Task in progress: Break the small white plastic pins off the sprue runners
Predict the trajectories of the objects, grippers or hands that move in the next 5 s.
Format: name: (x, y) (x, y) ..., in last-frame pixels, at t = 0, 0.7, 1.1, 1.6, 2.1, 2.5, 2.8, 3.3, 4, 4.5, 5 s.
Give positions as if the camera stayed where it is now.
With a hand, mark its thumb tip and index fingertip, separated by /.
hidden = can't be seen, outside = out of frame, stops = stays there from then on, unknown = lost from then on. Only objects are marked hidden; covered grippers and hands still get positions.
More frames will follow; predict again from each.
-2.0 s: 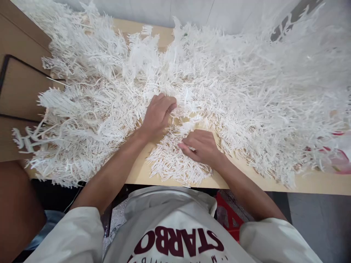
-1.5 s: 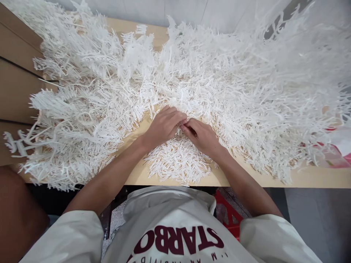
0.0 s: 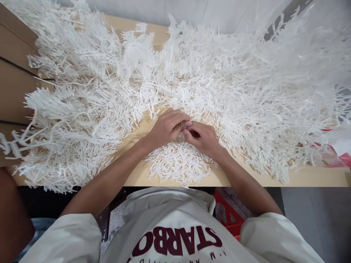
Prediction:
white plastic sprue with pins: (185, 126) (164, 100) (182, 123) (187, 127) (179, 116) (190, 115) (188, 118) (188, 120) (192, 122) (192, 125) (189, 118)
left hand: (191, 124)/(188, 126) (171, 98)/(170, 105) (188, 116)/(183, 118) (189, 115)/(185, 120) (180, 101)/(181, 107) (186, 114)/(190, 111) (190, 122)/(187, 112) (190, 123)/(188, 118) (190, 124)/(196, 118) (186, 120)/(198, 117) (183, 117)/(191, 115)
right hand: (185, 131)/(188, 136) (178, 151)/(184, 157) (181, 131)/(184, 126) (186, 134)/(192, 143) (185, 127)/(186, 119) (188, 122)/(191, 124) (194, 119)/(194, 122) (194, 119)/(193, 120) (194, 117)/(197, 126) (199, 128)/(200, 138) (194, 121)/(196, 133)

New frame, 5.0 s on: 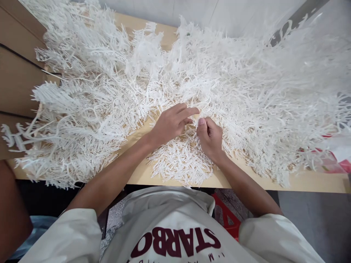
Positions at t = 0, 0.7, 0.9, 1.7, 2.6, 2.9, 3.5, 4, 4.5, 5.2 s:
white plastic sprue with pins: (195, 119) (192, 116) (195, 116) (193, 123) (194, 123) (190, 128) hidden hidden hidden hidden
white plastic sprue with pins: hidden hidden hidden hidden hidden hidden (182, 108) (192, 117) stops
left hand: (189, 117)/(197, 115) (191, 114)/(189, 114) (192, 119)/(194, 118) (196, 122)/(192, 125) (194, 119)/(188, 126) (194, 121)/(189, 128) (182, 97)/(187, 103) (201, 123)/(199, 90) (189, 113)/(195, 112) (196, 115)/(188, 117)
right hand: (200, 122)/(201, 133) (208, 121)/(206, 125) (199, 118)/(199, 115) (191, 129)/(197, 131) (190, 126)/(193, 126) (192, 133)/(197, 140) (198, 120)/(195, 115) (194, 121)/(193, 118) (201, 117)/(196, 118) (196, 119)/(196, 119)

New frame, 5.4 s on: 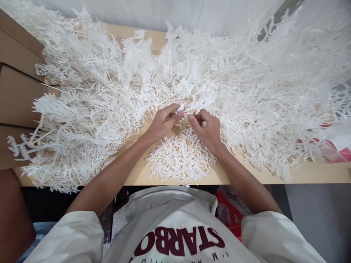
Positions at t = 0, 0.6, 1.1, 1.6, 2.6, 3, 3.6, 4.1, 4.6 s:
white plastic sprue with pins: (184, 113) (182, 118) (178, 112) (176, 112) (185, 116) (185, 117) (181, 116) (166, 104) (182, 118)
left hand: (186, 113)/(176, 120) (187, 118)/(183, 121) (183, 107)/(179, 111) (179, 105)/(173, 115) (186, 122)/(184, 109) (190, 120)/(186, 117) (187, 115)/(183, 123) (171, 96)/(169, 106) (187, 119)/(186, 116)
right hand: (189, 116)/(192, 121) (187, 128)/(190, 134) (184, 123)/(185, 119) (177, 141)/(184, 149) (191, 118)/(190, 122) (192, 116)/(192, 124) (186, 123)/(184, 128) (179, 147)/(181, 149) (187, 118)/(190, 122)

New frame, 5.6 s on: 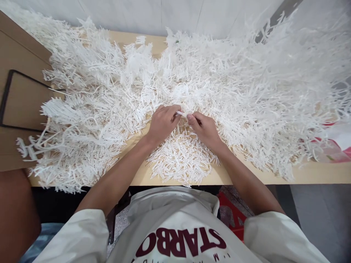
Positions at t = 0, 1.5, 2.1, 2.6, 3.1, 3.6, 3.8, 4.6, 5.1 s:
white plastic sprue with pins: (183, 115) (187, 120) (186, 121) (177, 115) (187, 123) (169, 105) (176, 115) (185, 122) (187, 122)
left hand: (180, 115)/(181, 113) (179, 119)/(184, 119) (181, 121)/(185, 119) (178, 114)/(179, 117) (180, 120)/(186, 119) (168, 108)/(174, 107) (175, 115)/(181, 111) (176, 119)/(186, 120) (177, 123)/(189, 122)
right hand: (188, 116)/(190, 125) (193, 114)/(192, 125) (191, 117)/(196, 126) (184, 125)/(184, 125) (189, 116)/(190, 126) (181, 140)/(185, 145) (184, 125)/(182, 126) (190, 123)/(196, 130) (194, 122)/(198, 132)

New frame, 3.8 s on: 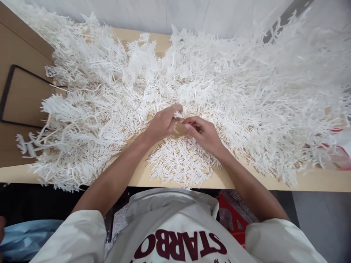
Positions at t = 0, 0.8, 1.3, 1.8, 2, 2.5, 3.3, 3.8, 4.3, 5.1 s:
white plastic sprue with pins: (178, 115) (188, 123) (190, 123) (190, 123) (181, 114) (184, 114) (163, 99) (188, 124) (174, 106) (191, 117)
left hand: (178, 115)/(184, 112) (179, 120)/(189, 121) (179, 124)/(192, 123) (190, 126)/(187, 128) (184, 113)/(178, 119) (188, 120)/(184, 121) (174, 102)/(173, 109) (187, 124)/(186, 125) (181, 111)/(179, 113) (186, 119)/(193, 110)
right hand: (187, 127)/(184, 127) (192, 124)/(198, 132) (197, 123)/(201, 134) (194, 125)/(197, 132) (191, 130)/(192, 137) (186, 126)/(190, 127) (185, 141)/(190, 149) (192, 121)/(193, 134) (187, 140)/(193, 149) (194, 118)/(191, 118)

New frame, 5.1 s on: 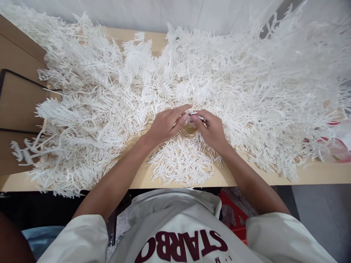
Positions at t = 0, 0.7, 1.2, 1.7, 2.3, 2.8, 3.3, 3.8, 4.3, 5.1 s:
white plastic sprue with pins: (190, 115) (189, 124) (192, 116) (181, 114) (189, 123) (183, 116) (187, 121) (187, 123) (176, 109) (192, 115)
left hand: (185, 119)/(192, 108) (177, 115)/(184, 116) (182, 120)/(187, 118) (181, 116)/(181, 117) (186, 124)/(188, 122) (182, 116)/(182, 116) (178, 121)/(185, 121) (180, 120)/(184, 123) (179, 110)/(179, 111) (187, 120)/(186, 111)
right hand: (193, 117)/(191, 117) (191, 132)/(196, 141) (190, 120)/(192, 114) (185, 136)/(190, 144) (191, 126)/(196, 129) (186, 130)/(188, 122) (190, 123)/(189, 125) (192, 127)/(193, 133) (182, 136)/(181, 132) (199, 115)/(194, 118)

